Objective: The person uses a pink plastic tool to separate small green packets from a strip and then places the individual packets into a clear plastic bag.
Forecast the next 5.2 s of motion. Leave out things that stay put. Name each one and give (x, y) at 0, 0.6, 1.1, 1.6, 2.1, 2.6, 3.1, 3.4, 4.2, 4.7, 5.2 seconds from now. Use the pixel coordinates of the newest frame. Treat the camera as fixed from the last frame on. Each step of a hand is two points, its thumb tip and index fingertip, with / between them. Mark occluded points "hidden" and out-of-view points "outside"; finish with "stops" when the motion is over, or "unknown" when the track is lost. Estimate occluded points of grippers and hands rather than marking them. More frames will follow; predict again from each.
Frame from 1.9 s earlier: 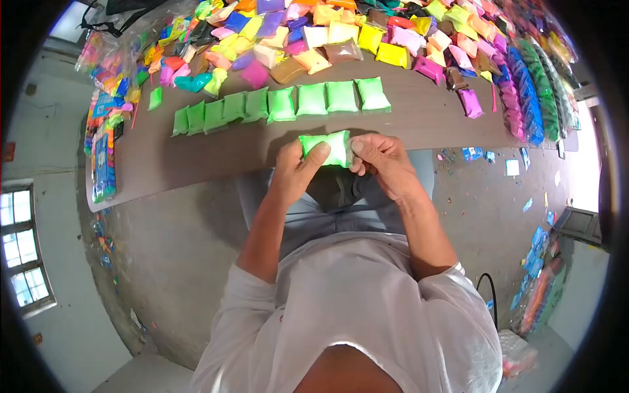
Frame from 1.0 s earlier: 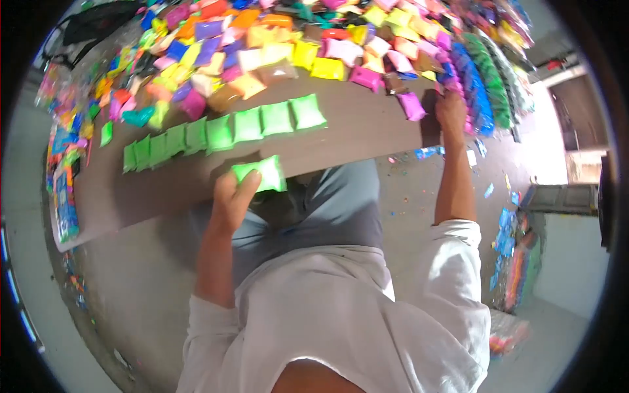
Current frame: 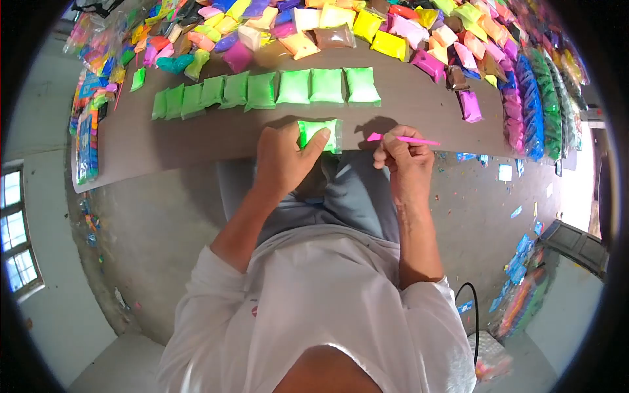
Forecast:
pink plastic tool: (403, 140) (396, 140) (378, 139) (374, 143) (370, 146) (371, 146) (378, 132) (378, 127) (372, 131) (363, 129) (364, 130)
left hand: (322, 134)/(304, 137) (318, 119)/(304, 132) (310, 119)/(308, 129) stops
right hand: (390, 136)/(388, 132) (385, 130)/(377, 128) (366, 133)/(360, 131) (358, 139)/(357, 133) (353, 143)/(352, 136) (352, 144)/(352, 140) (367, 126)/(356, 129) (366, 120)/(355, 124) (355, 126)/(348, 131) (348, 134)/(345, 138) (348, 135)/(341, 138)

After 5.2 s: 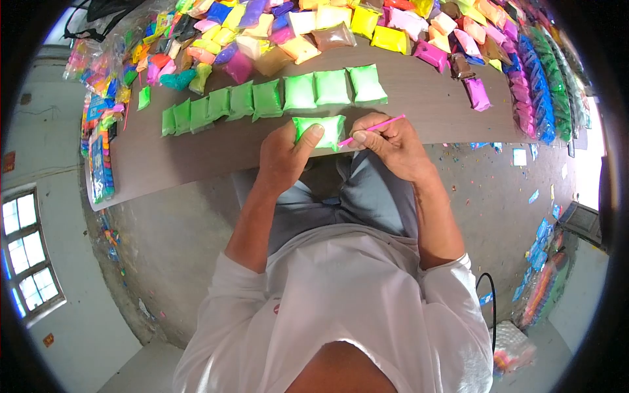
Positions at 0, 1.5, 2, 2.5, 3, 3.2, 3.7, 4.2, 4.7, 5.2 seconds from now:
pink plastic tool: (372, 130) (368, 139) (371, 139) (391, 138) (380, 144) stops
left hand: (320, 126)/(315, 130) (314, 128)/(310, 136) (315, 127)/(312, 136) (315, 127)/(308, 140) (317, 128)/(300, 147) stops
right hand: (356, 136)/(350, 140) (350, 147)/(346, 150) (357, 148)/(354, 150) (370, 137)/(369, 138) (360, 144)/(358, 147) (358, 147)/(356, 148) (368, 142)/(365, 145) stops

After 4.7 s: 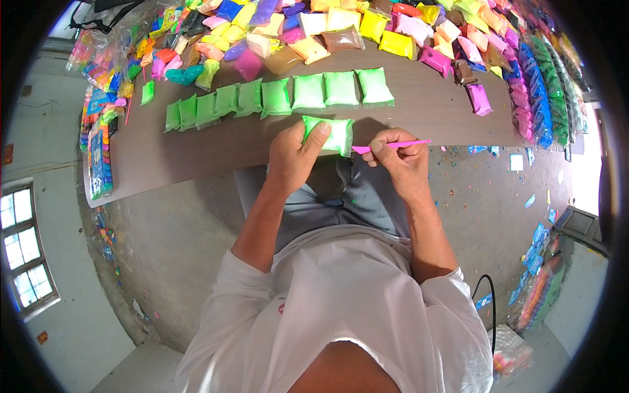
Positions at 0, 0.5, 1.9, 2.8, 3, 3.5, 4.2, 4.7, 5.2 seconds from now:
pink plastic tool: (391, 145) (391, 145) (391, 142) (385, 148) (380, 149) (382, 143) (380, 139) (377, 139) (417, 139)
left hand: (326, 125)/(306, 146) (325, 125)/(306, 145) (324, 124)/(314, 142) (330, 127)/(311, 146) (342, 130)/(316, 147) (343, 129)/(318, 144) (342, 131)/(319, 143) (344, 129)/(320, 142) (343, 132)/(318, 148)
right hand: (374, 144)/(372, 145) (374, 144)/(371, 145) (375, 142)/(371, 144) (364, 144)/(368, 144) (363, 143)/(366, 142) (367, 137)/(371, 136) (363, 133)/(369, 134) (366, 126)/(375, 135) (399, 127)/(400, 135)

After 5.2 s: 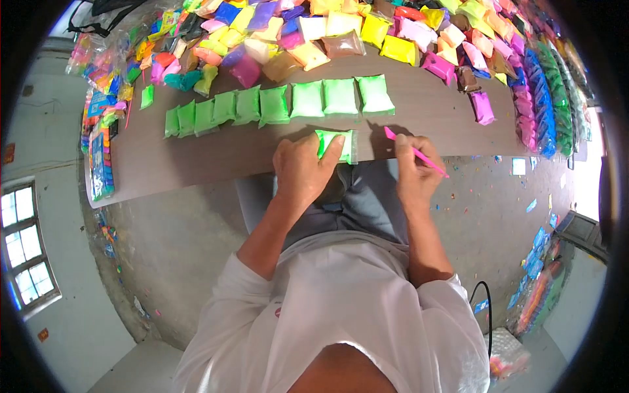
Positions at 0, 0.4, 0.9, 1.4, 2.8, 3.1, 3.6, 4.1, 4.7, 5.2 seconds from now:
light green clay packet: (335, 145) (327, 143) (329, 148) (323, 149) (398, 91) (397, 88) (390, 91) (395, 90) (401, 89) (401, 89)
pink plastic tool: (417, 152) (448, 141) (424, 112) stops
left hand: (342, 142)/(316, 158) (327, 135)/(308, 154) (330, 144)/(310, 157) (319, 141)/(318, 145) (323, 144)/(304, 163) (326, 144)/(307, 162) (328, 150)/(309, 167) (322, 148)/(307, 164) (319, 145)/(305, 161) (318, 139)/(308, 156)
right hand: (398, 138)/(399, 147) (435, 128)/(435, 124) (385, 144)/(385, 136) (344, 152)/(336, 159) (412, 109)/(412, 87) (407, 101)/(403, 84) (395, 99)/(391, 76) (396, 100)/(390, 79) outside outside

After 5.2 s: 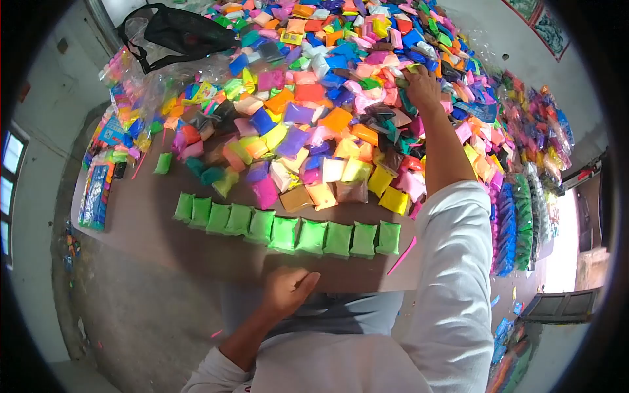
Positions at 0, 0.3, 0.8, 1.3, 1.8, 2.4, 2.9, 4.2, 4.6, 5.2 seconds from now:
light green clay packet: (413, 71) (410, 73) (328, 264) (317, 282) (319, 282) (321, 283) (324, 284) (331, 277) (331, 276) (321, 279)
left hand: (318, 275)/(305, 283) (316, 277)/(303, 286) (294, 262)/(305, 279) (313, 277)/(311, 281) (315, 280)/(314, 275) (321, 286)/(312, 280) (319, 286)/(311, 282) (320, 282)/(314, 286) (315, 276)/(312, 286) (318, 278)/(313, 286)
right hand: (409, 82)/(407, 74) (418, 81)/(420, 81) (342, 270)/(342, 260) (333, 282)/(330, 272) (326, 282)/(328, 266) (321, 283)/(319, 272) (323, 279)/(320, 270) (334, 270)/(332, 260) (338, 273)/(334, 273) (327, 276)/(318, 270)

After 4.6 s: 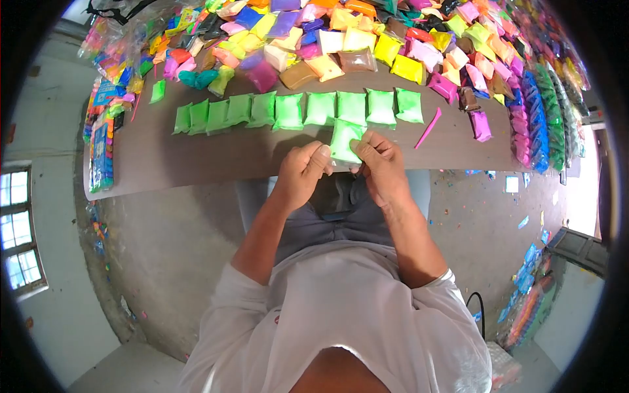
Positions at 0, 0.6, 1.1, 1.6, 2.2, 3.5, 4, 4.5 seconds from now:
light green clay packet: (346, 142) (335, 146) (341, 148) (339, 151) (336, 152) (334, 153) (338, 156) (337, 162)
left hand: (328, 147)/(328, 164) (331, 148)/(329, 164) (338, 154)/(331, 160) (335, 152)/(330, 161) (335, 150)/(332, 155) (329, 151)/(329, 155) (341, 159)/(334, 160) (336, 160)/(327, 168)
right hand: (355, 141)/(350, 141) (341, 143)/(331, 139) (343, 154)/(334, 137) (338, 158)/(330, 142) (337, 159)/(326, 152) (335, 158)/(327, 156) (344, 157)/(337, 159) (340, 158)/(334, 160)

